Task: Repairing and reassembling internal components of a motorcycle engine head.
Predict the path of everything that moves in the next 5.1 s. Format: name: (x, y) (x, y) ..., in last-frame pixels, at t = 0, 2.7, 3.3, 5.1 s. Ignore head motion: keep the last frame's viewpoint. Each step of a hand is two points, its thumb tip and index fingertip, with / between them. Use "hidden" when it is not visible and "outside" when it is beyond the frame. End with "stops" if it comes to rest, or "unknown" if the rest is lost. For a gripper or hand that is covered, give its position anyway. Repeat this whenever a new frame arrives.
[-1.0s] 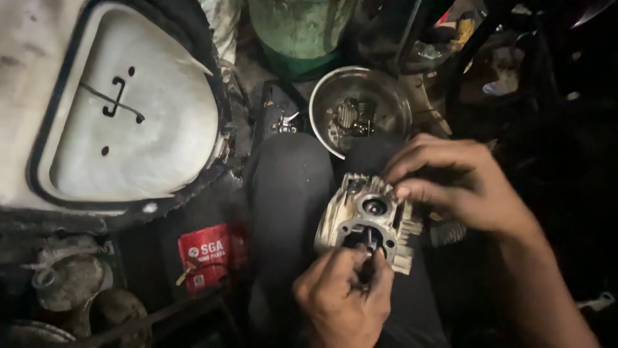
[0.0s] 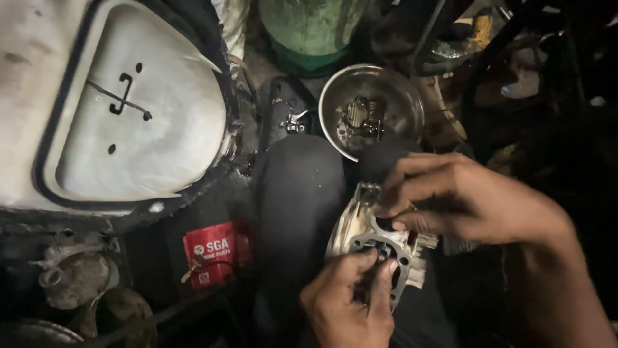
finned aluminium cylinder head: (379, 244) (367, 249) (373, 265) hidden
short steel rocker shaft: hidden (403, 50) (541, 140) hidden
left hand: (391, 264)/(375, 257) (333, 271)/(336, 267) (335, 278)/(336, 275) unknown
right hand: (401, 232)/(385, 220) (425, 49)/(384, 12) (590, 163)/(507, 106) (606, 251)/outside

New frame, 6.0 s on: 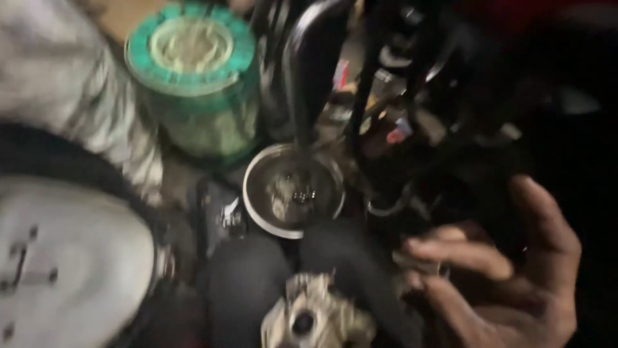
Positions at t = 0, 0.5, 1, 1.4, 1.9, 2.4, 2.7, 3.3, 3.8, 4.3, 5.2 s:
finned aluminium cylinder head: hidden (324, 323) (323, 315) (319, 317) (314, 326) (307, 325) (303, 320) (309, 321) (307, 321) (304, 322) (309, 326)
short steel rocker shaft: (417, 263) (362, 330) (344, 342) (342, 344) (351, 340) (347, 325) (350, 314) (355, 312) (369, 307) (358, 313) (365, 319)
steel rocker arm: hidden hidden hidden hidden (306, 347) (306, 342) (304, 332) (310, 335) (311, 335) (307, 338) (312, 342)
right hand: (424, 260)/(530, 180) (369, 332)/(378, 312) outside/(353, 336) outside outside/(370, 335) (361, 331)/(358, 317) (367, 323)/(368, 314) (373, 317)/(384, 313) (416, 312)/(367, 277) (395, 310)/(361, 306) (398, 329)/(369, 303)

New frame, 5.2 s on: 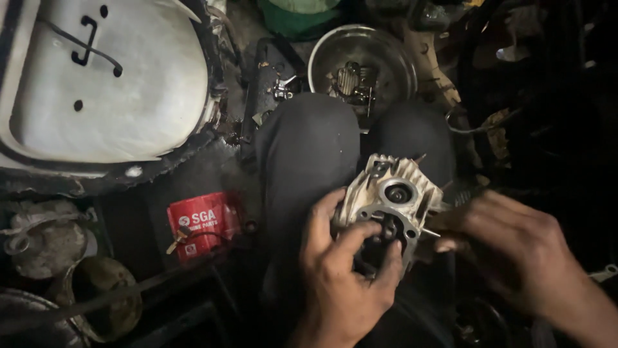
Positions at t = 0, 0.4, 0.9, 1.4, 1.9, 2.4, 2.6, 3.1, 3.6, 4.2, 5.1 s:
finned aluminium cylinder head: (391, 213) (388, 205) (388, 202) (391, 200) (395, 202) (400, 204) (398, 205) (422, 215) (412, 207) (409, 207) (413, 214)
short steel rocker shaft: (431, 233) (422, 224) (418, 221) (423, 224) (423, 225) (436, 228) (433, 227) (461, 235) (454, 229) (452, 233) hidden
steel rocker arm: (389, 229) (385, 222) (382, 218) (387, 219) (390, 223) (397, 224) (394, 221) (428, 236) (415, 227) (413, 226) (413, 235)
left hand: (395, 248)/(375, 230) (392, 242)/(375, 219) (392, 236)/(375, 218) (395, 239)/(379, 223) (396, 241)/(380, 218) (395, 254)/(380, 220) (395, 245)/(382, 217) (437, 263)/(403, 228) (422, 241)/(405, 224) (416, 241)/(401, 228) (419, 252)/(401, 235)
right hand: (464, 256)/(446, 220) (443, 238)/(436, 227) (453, 245)/(444, 224) (439, 237)/(443, 231) (449, 243)/(438, 229) (447, 241)/(450, 216) (448, 237)/(451, 224) (458, 239)/(463, 223) (452, 235)/(458, 222) (450, 235)/(462, 225) (454, 247)/(452, 230)

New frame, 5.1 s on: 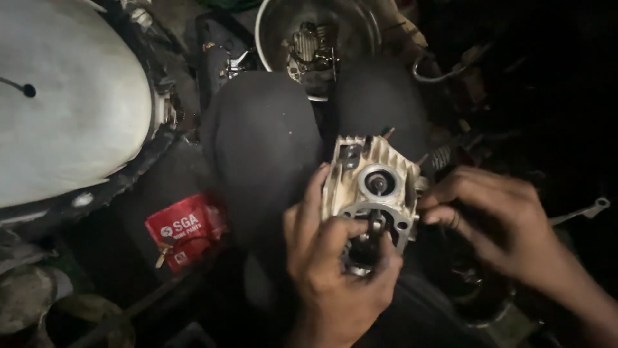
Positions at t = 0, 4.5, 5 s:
finned aluminium cylinder head: (373, 201) (355, 129) (355, 129)
right hand: (430, 221)/(425, 204) (336, 63)/(339, 62) (463, 59)/(488, 42)

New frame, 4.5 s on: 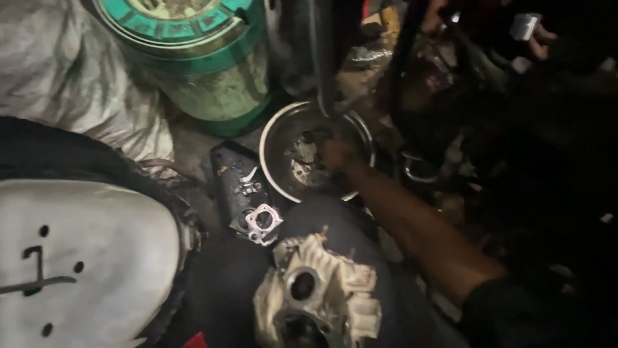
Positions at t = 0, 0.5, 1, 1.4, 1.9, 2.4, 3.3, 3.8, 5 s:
finned aluminium cylinder head: (314, 298) (314, 298) (314, 298) (314, 298) (317, 313) (316, 310) (316, 310) (317, 313) (308, 313)
long thin metal bolt: hidden (383, 198) outside outside (367, 344) (351, 339) outside outside outside
right hand: (329, 162)/(331, 160) (399, 239)/(417, 224) outside outside outside/(384, 336) outside/(375, 334) outside outside outside

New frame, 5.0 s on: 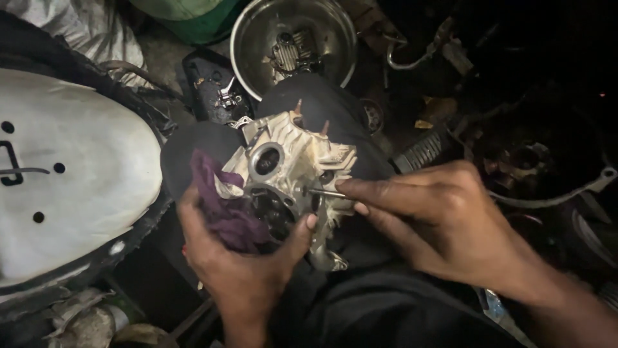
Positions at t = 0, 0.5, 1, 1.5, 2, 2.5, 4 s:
finned aluminium cylinder head: (288, 180) (283, 181) (283, 171) (289, 176) (296, 167) (297, 166) (295, 172)
long thin metal bolt: (329, 193) (364, 176) (389, 164) (387, 175) (368, 167) (360, 163) (375, 170)
purple rag: (224, 207) (230, 209) (238, 177) (245, 195) (254, 185) (256, 182) (252, 189)
steel rocker arm: hidden hidden (287, 182) (291, 191) (303, 182) (302, 182) (299, 187)
left hand: (311, 215)/(217, 173) (321, 215)/(220, 175) (343, 202)/(223, 165) (336, 216)/(230, 169) (350, 207)/(247, 160) (348, 203)/(245, 160) (339, 208)/(244, 165)
right hand: (373, 212)/(346, 187) (348, 205)/(346, 196) (412, 180)/(413, 171) (414, 188)/(408, 177) (387, 172)/(373, 159) (382, 169)/(370, 157) (408, 180)/(396, 167)

